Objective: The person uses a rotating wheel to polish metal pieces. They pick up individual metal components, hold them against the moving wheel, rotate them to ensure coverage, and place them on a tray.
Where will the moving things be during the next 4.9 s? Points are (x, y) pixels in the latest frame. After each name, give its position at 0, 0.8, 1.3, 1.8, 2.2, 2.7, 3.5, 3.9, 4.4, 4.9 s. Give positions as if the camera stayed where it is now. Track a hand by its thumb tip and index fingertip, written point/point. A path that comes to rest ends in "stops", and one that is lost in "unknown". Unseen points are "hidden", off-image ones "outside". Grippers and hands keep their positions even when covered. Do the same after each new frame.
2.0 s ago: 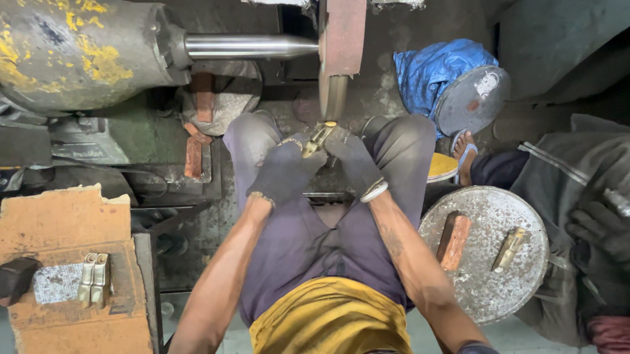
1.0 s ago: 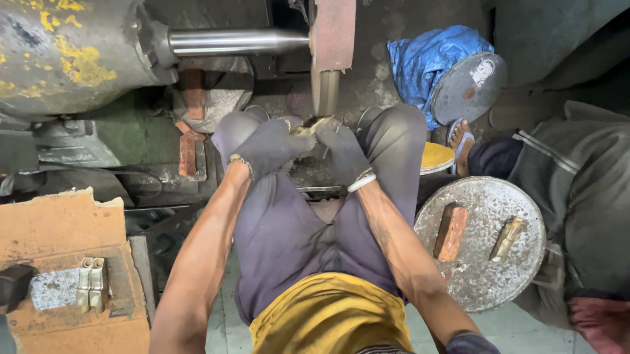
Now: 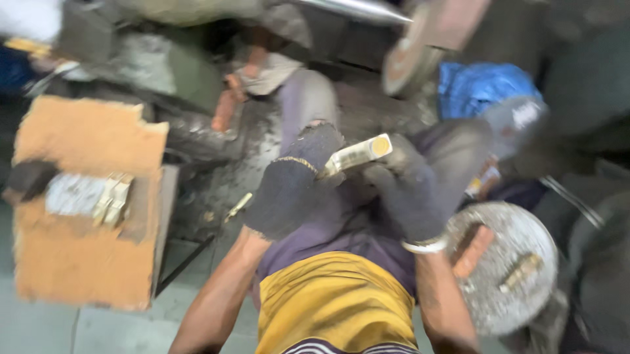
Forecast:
brass metal handle piece: (354, 155) (148, 181) hidden hidden hidden (147, 207) stops
brass metal handle piece: (520, 272) (530, 266) (536, 262) (516, 268) (505, 237) (432, 202) (403, 121) (399, 125) (396, 123) (394, 117)
left hand: (334, 174)/(332, 136) (156, 191)/(145, 197) (226, 141)/(217, 141) unknown
right hand: (375, 168)/(368, 161) (464, 176)/(473, 167) (558, 263)/(568, 267) (520, 277)/(532, 285) (531, 262)/(538, 260) (476, 230)/(506, 205) (429, 117)/(427, 109) (426, 111)/(422, 109) (423, 106)/(420, 114) (419, 107)/(416, 101)

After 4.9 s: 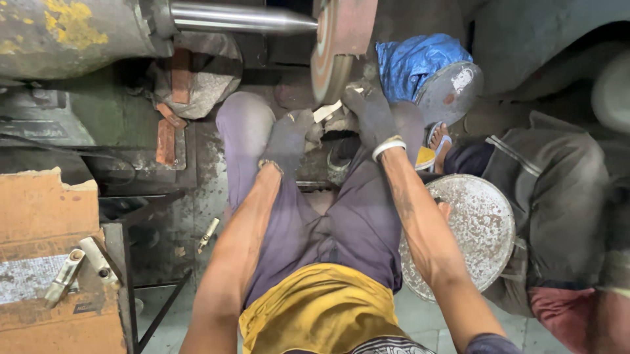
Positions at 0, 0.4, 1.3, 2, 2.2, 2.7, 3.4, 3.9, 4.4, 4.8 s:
brass metal handle piece: (331, 108) (364, 151) (328, 141) (322, 110) (321, 110) (318, 103) (316, 105) (333, 136) (369, 186) (352, 140)
orange polishing compound bar: (444, 211) (444, 211) (444, 211) (444, 211) (444, 211) (444, 211) (444, 211) (444, 211) (444, 211) (446, 226)
left hand: (308, 113)/(317, 120) (341, 186)/(344, 167) (308, 135)/(316, 122) (304, 85)/(307, 83) (305, 85)/(307, 85) (307, 74)/(303, 89) (303, 75)/(302, 86) (314, 111)/(323, 113) (355, 192)/(362, 179) (332, 135)/(335, 131)
right hand: (347, 98)/(343, 93) (344, 183)/(345, 166) (342, 166)/(343, 147) (331, 123)/(328, 118) (330, 124)/(328, 119) (328, 116)/(326, 127) (327, 120)/(325, 124) (339, 157)/(345, 144) (370, 201)/(395, 174) (445, 206)/(469, 204)

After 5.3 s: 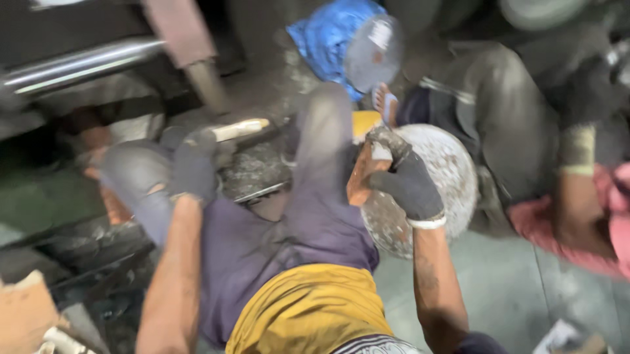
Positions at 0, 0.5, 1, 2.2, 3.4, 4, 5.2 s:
brass metal handle piece: (234, 130) (231, 118) (224, 118) (231, 147) (222, 122) (222, 121) (272, 184)
orange polishing compound bar: (366, 172) (248, 161) (243, 152) (379, 194) stops
left hand: (210, 133)/(220, 136) (207, 124)/(215, 116) (201, 125)/(211, 116) (195, 161)/(207, 147) (195, 126)/(213, 122) (191, 124)/(205, 128) (220, 185)/(244, 170)
right hand: (370, 180)/(368, 144) (230, 147)/(221, 139) (229, 139)/(226, 134) (258, 150)/(247, 129) (248, 107)/(243, 110) (243, 108)/(243, 120) (300, 211)/(299, 154)

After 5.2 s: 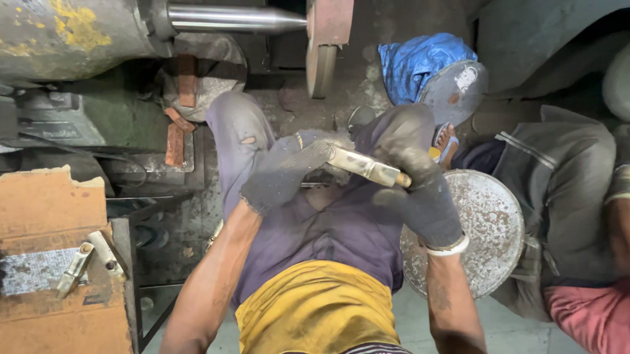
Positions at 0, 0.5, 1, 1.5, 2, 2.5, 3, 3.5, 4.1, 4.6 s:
brass metal handle piece: (364, 166) (338, 121) (329, 102) (324, 99) (325, 102) (318, 109) (352, 194) (352, 173) (313, 120) (308, 101)
left hand: (326, 151)/(343, 146) (308, 109)/(321, 116) (303, 93)/(316, 108) (300, 89)/(310, 109) (300, 88)/(309, 109) (296, 93)/(305, 117) (368, 150)/(368, 156) (306, 155)/(324, 144) (286, 110)/(295, 102) (285, 91)/(288, 92)
right hand: (378, 199)/(395, 148) (354, 136)/(350, 119) (341, 99)/(343, 97) (336, 96)/(338, 95) (342, 104)/(344, 103) (337, 112)/(333, 111) (347, 220)/(328, 194) (344, 190)/(350, 168) (337, 142)/(338, 126) (331, 107)/(329, 112)

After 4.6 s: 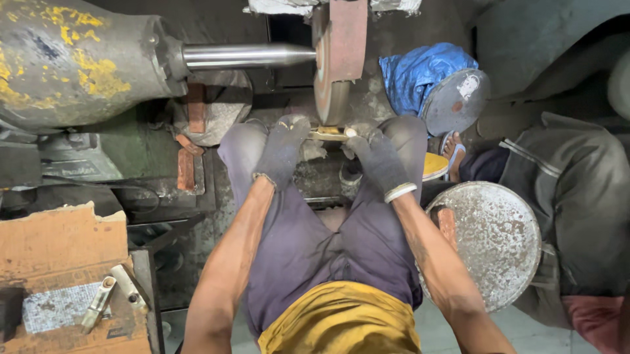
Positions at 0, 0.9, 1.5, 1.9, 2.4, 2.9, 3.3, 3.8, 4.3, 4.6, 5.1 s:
brass metal handle piece: (328, 134) (328, 132) (329, 131) (330, 129) (325, 133) (330, 187) (327, 144) (342, 130) stops
left hand: (305, 125)/(307, 124) (305, 119)/(308, 120) (306, 116)/(310, 120) (308, 114)/(312, 121) (303, 118)/(309, 123) (314, 199)/(317, 179) (311, 150)/(311, 129) (325, 129)/(324, 118) (328, 126)/(329, 122) (324, 124)/(323, 117) (327, 120)/(329, 122)
right hand: (352, 139)/(349, 143) (350, 136)/(343, 138) (352, 137)/(346, 143) (353, 135)/(348, 142) (347, 141)/(343, 152) (363, 191)/(362, 167) (348, 150)/(337, 139) (354, 134)/(345, 138) (352, 131)/(343, 135) stops

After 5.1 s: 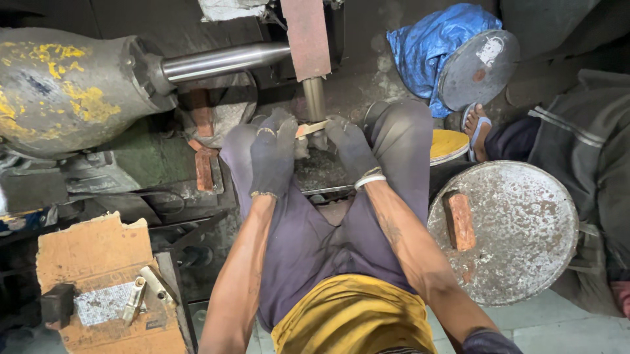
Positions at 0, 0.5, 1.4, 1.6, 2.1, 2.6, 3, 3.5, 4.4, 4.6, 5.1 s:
brass metal handle piece: (310, 128) (309, 127) (329, 209) (322, 210) (303, 160) (305, 135) (294, 133) (304, 128) (302, 127) (299, 130) (305, 189)
left hand: (291, 122)/(297, 123) (289, 120)/(295, 120) (297, 221)/(297, 185) (292, 214)/(300, 186) (276, 151)/(284, 135) (282, 130)/(287, 125) (271, 124)/(279, 122) (278, 117)/(284, 121) (276, 111)/(285, 124) (273, 114)/(282, 129) (279, 177)/(290, 154)
right hand: (328, 123)/(317, 131) (325, 125)/(317, 133) (366, 218)/(370, 193) (356, 226)/(361, 201) (324, 178)/(325, 161) (327, 150)/(327, 137) (312, 142)/(314, 135) (324, 135)/(326, 135) (323, 131)/(323, 138) (319, 137)/(322, 139) (325, 222)/(326, 198)

